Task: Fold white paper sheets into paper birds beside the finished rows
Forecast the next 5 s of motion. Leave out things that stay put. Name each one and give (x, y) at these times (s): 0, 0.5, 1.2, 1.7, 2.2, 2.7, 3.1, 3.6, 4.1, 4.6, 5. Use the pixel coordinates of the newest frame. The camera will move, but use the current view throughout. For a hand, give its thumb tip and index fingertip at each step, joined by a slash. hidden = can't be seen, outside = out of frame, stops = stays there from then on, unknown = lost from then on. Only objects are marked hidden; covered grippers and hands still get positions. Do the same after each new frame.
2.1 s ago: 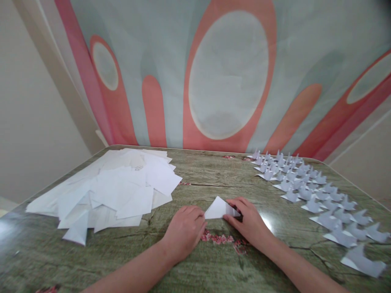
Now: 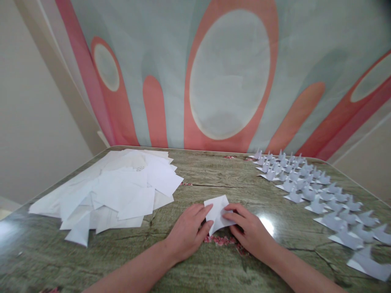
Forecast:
left hand: (211, 223)/(215, 208) (207, 220)/(215, 207) (209, 222)/(215, 208) (211, 228)/(218, 212) (212, 228)/(219, 220) (206, 212)/(213, 204) (209, 219)/(216, 209) (206, 220)/(215, 213) (206, 221)/(210, 219) (207, 217)/(215, 211) (208, 216)/(216, 209)
right hand: (234, 224)/(223, 218) (232, 222)/(222, 215) (225, 229)/(218, 225) (232, 223)/(224, 222) (231, 225)/(224, 225) (226, 207)/(227, 213) (223, 203)/(226, 210) (222, 205)/(224, 212) (219, 210)/(219, 216) (220, 208)/(222, 215) (220, 206)/(223, 213)

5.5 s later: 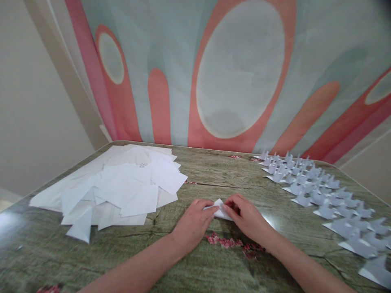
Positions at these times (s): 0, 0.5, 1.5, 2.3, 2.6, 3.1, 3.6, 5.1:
left hand: (214, 215)/(222, 209) (212, 214)/(220, 207) (211, 216)/(218, 209) (210, 224)/(217, 213) (210, 223)/(217, 212) (210, 222)/(217, 212) (216, 226)/(217, 213) (220, 232)/(216, 213)
right hand: (226, 207)/(226, 209) (230, 214)/(225, 213) (232, 211)/(225, 210) (229, 211)/(221, 209) (229, 211)/(222, 209) (229, 211)/(221, 210) (229, 210)/(222, 210) (243, 232)/(238, 223)

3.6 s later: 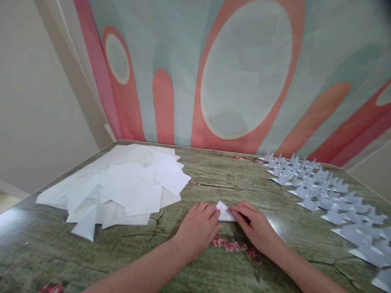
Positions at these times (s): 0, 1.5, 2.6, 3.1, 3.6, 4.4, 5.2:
folded white paper: (222, 212) (225, 214) (230, 205) stops
left hand: (220, 228)/(222, 215) (225, 234)/(221, 215) (241, 234)/(235, 211) (232, 232)/(225, 214) (220, 228)/(217, 217) (216, 223)/(220, 221) (217, 220)/(223, 201)
right hand: (234, 212)/(227, 212) (249, 235)/(243, 226) (240, 221)/(233, 214) (240, 221)/(233, 215) (251, 222)/(247, 219) (242, 211)/(240, 203) (239, 215)/(238, 210)

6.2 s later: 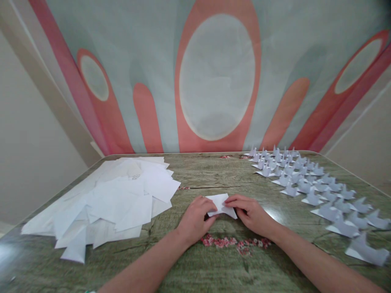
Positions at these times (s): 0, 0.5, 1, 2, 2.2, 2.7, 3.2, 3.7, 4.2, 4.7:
left hand: (217, 216)/(219, 213) (215, 210)/(220, 211) (211, 205)/(211, 210) (209, 204)/(213, 204) (209, 205)/(213, 205) (208, 203)/(212, 204) (222, 219)/(222, 207) (235, 238)/(223, 208) stops
right hand: (237, 209)/(223, 208) (230, 210)/(226, 213) (230, 203)/(230, 208) (228, 203)/(230, 210) (228, 202)/(230, 208) (228, 202)/(230, 207) (228, 202)/(230, 207) (228, 202)/(230, 207) (227, 202)/(229, 206) (228, 202)/(228, 200)

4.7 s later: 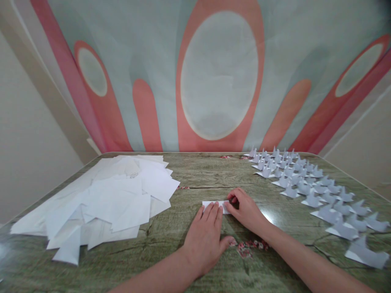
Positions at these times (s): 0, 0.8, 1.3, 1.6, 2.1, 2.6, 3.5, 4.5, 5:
left hand: (236, 238)/(224, 209) (235, 238)/(224, 210) (235, 237)/(225, 210) (230, 235)/(222, 209) (230, 236)/(221, 210) (226, 233)/(221, 209) (226, 233)/(224, 213) (213, 231)/(206, 223) (215, 229)/(207, 222)
right hand: (228, 203)/(228, 201) (230, 210)/(224, 207) (228, 214)/(221, 211) (228, 214)/(222, 211) (228, 218)/(218, 214) (226, 224)/(218, 215) (231, 221)/(225, 215) (240, 217)/(232, 217) (229, 210)/(223, 197)

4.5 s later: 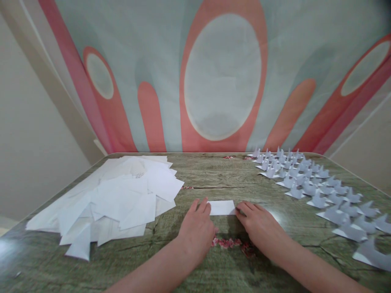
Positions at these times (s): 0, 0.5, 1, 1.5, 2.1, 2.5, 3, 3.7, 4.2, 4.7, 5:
left hand: (218, 230)/(211, 222) (220, 228)/(211, 221) (215, 215)/(223, 207) (214, 216)/(220, 214) (212, 213)/(219, 210) (214, 204)/(211, 213) (213, 202)/(212, 199) (220, 215)/(225, 210) stops
right hand: (244, 217)/(237, 217) (233, 210)/(227, 197) (231, 219)/(223, 211) (242, 206)/(225, 203) (236, 209)/(227, 206) (235, 202)/(236, 210) (233, 201)/(235, 208) (232, 202)/(234, 207) (230, 207)/(227, 199) (229, 211)/(227, 202) (230, 212)/(227, 202)

